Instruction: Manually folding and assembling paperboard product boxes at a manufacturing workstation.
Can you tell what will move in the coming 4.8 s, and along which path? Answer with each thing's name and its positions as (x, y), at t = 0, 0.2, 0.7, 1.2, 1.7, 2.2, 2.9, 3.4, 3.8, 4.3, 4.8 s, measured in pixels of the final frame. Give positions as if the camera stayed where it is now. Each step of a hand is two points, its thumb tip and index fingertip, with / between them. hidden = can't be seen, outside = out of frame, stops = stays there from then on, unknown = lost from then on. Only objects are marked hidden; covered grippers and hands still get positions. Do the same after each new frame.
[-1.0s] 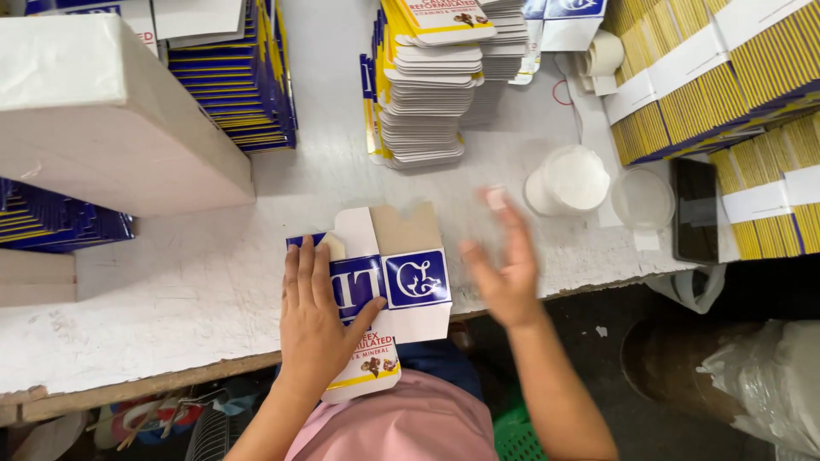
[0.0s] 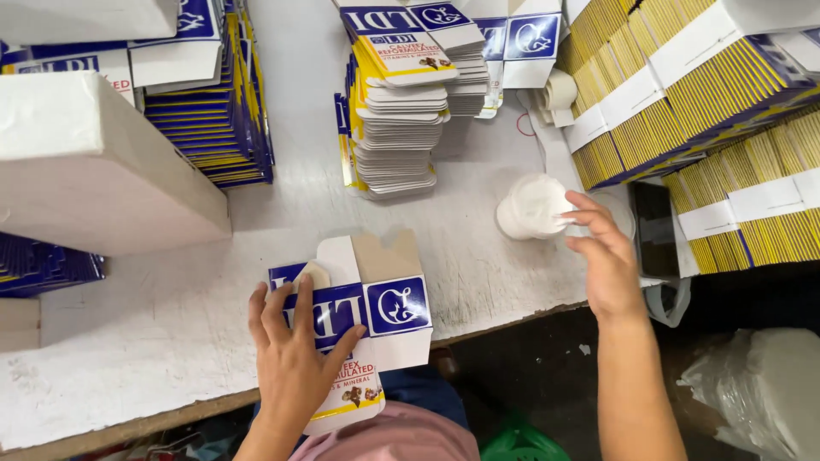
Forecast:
blue, white and yellow LDI paperboard box: (356, 320) (354, 328) (348, 334) (331, 343) (359, 358) (361, 340) (356, 348) (311, 397) hidden hidden hidden
blue, white and yellow LDI paperboard box: (405, 38) (405, 38) (405, 38) (405, 38) (405, 38) (405, 38) (412, 45) (349, 304) (352, 330) (365, 321) (359, 318)
left hand: (362, 333)/(304, 283) (359, 335)/(301, 289) (360, 334)/(304, 293) (353, 334)/(294, 300) (318, 320)/(320, 316) (356, 308)/(351, 276) (372, 319)/(374, 281) (301, 290)/(326, 291) (302, 305)/(311, 273) (352, 320)/(305, 270) (365, 329)/(303, 275)
right hand: (558, 242)/(554, 222) (520, 273)/(499, 244) (437, 283)/(418, 272) (388, 300)/(373, 270) (414, 282)/(420, 239) (385, 273)/(388, 230) (426, 78)/(418, 25) (414, 350)/(398, 285) (405, 301)/(419, 227) (404, 283)/(430, 219) (515, 241)/(532, 206)

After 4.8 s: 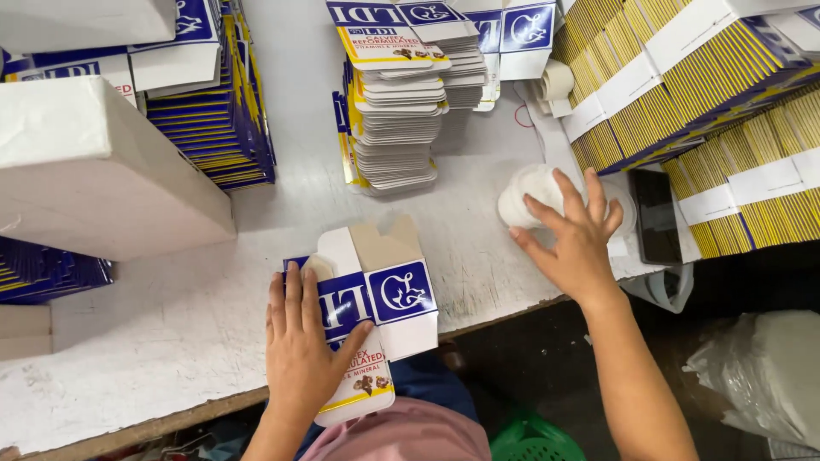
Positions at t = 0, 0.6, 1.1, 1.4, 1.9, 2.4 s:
blue, white and yellow LDI paperboard box: (363, 314) (366, 312) (366, 314) (363, 316) (368, 325) (375, 332)
left hand: (369, 324)/(305, 273) (366, 322)/(305, 274) (367, 324)/(306, 281) (369, 323)/(304, 284) (343, 313)/(310, 291) (331, 306)/(334, 292)
right hand: (515, 232)/(531, 197) (526, 248)/(502, 227) (446, 251)/(428, 246) (374, 281)/(348, 262) (427, 266)/(442, 219) (422, 259)/(434, 218)

